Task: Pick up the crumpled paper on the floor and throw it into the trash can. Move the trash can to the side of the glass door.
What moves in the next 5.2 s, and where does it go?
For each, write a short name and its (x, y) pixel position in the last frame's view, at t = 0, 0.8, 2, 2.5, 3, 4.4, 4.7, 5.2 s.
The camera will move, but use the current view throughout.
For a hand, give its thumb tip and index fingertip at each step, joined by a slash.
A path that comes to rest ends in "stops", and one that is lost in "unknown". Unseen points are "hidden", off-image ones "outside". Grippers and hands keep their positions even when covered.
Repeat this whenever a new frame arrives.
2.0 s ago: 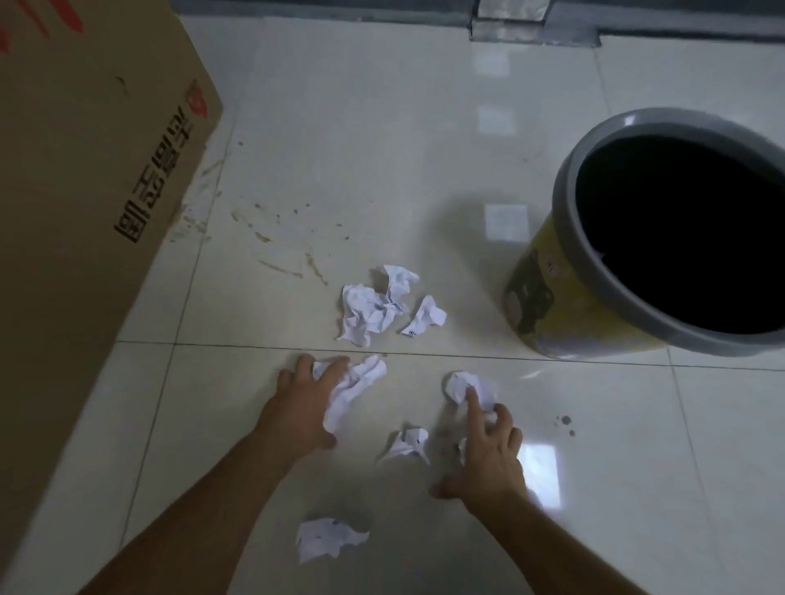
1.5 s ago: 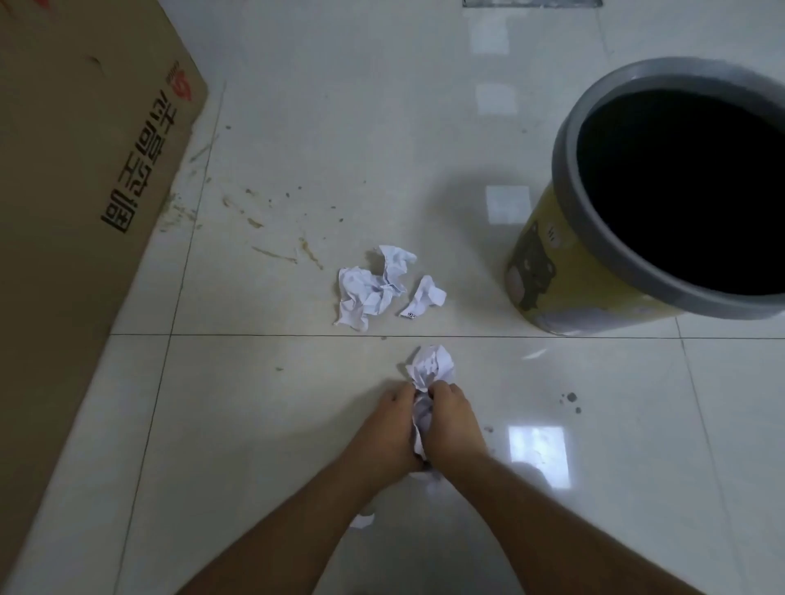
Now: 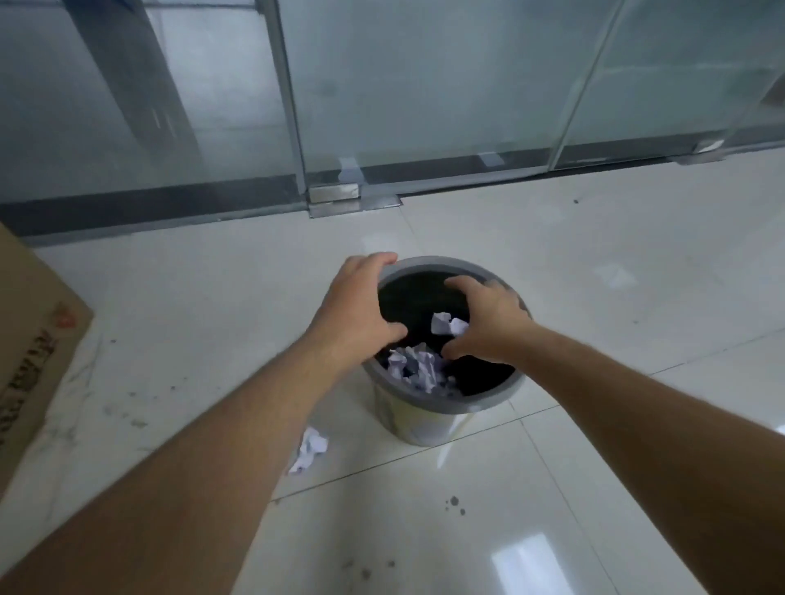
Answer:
clump of crumpled white paper: (308, 449) (315, 440) (259, 286) (404, 264) (413, 361) hidden hidden hidden
single crumpled white paper: outside outside (281, 324) (453, 270) hidden hidden hidden hidden
left hand: (407, 332)/(393, 254) (262, 477)/(318, 433) (268, 309)/(249, 288) (428, 292)/(409, 253) (367, 311)/(335, 282) unknown
right hand: (440, 354)/(447, 282) outside (271, 331)/(284, 298) (432, 280)/(451, 249) (498, 321)/(532, 285) unknown

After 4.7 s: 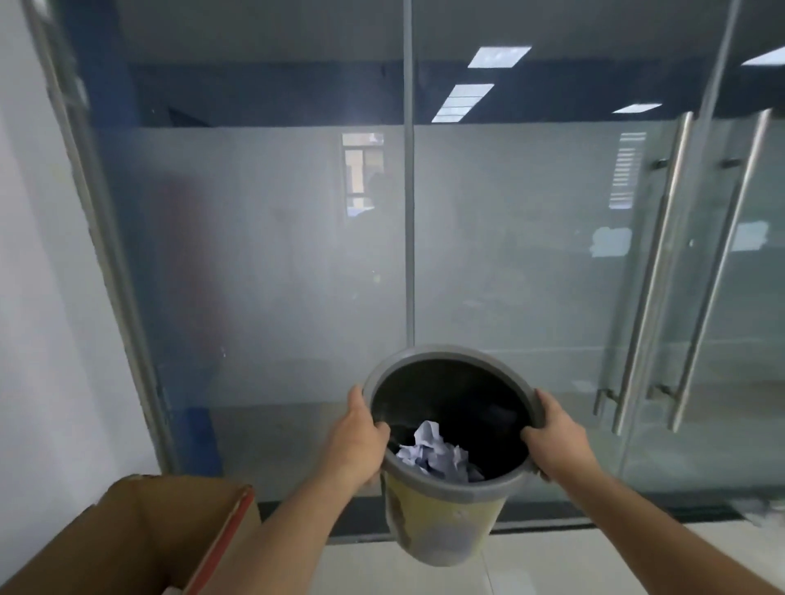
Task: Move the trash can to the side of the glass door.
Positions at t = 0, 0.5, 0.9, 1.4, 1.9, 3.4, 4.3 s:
yellow trash can with gray rim: (450, 451) (692, 533) outside outside outside outside outside
left hand: (384, 419)/(371, 381) (591, 456)/(581, 419) (740, 476)/(721, 444) outside outside/(772, 372) outside (728, 582)/(713, 563)
right hand: (527, 435)/(526, 395) outside outside outside outside outside outside

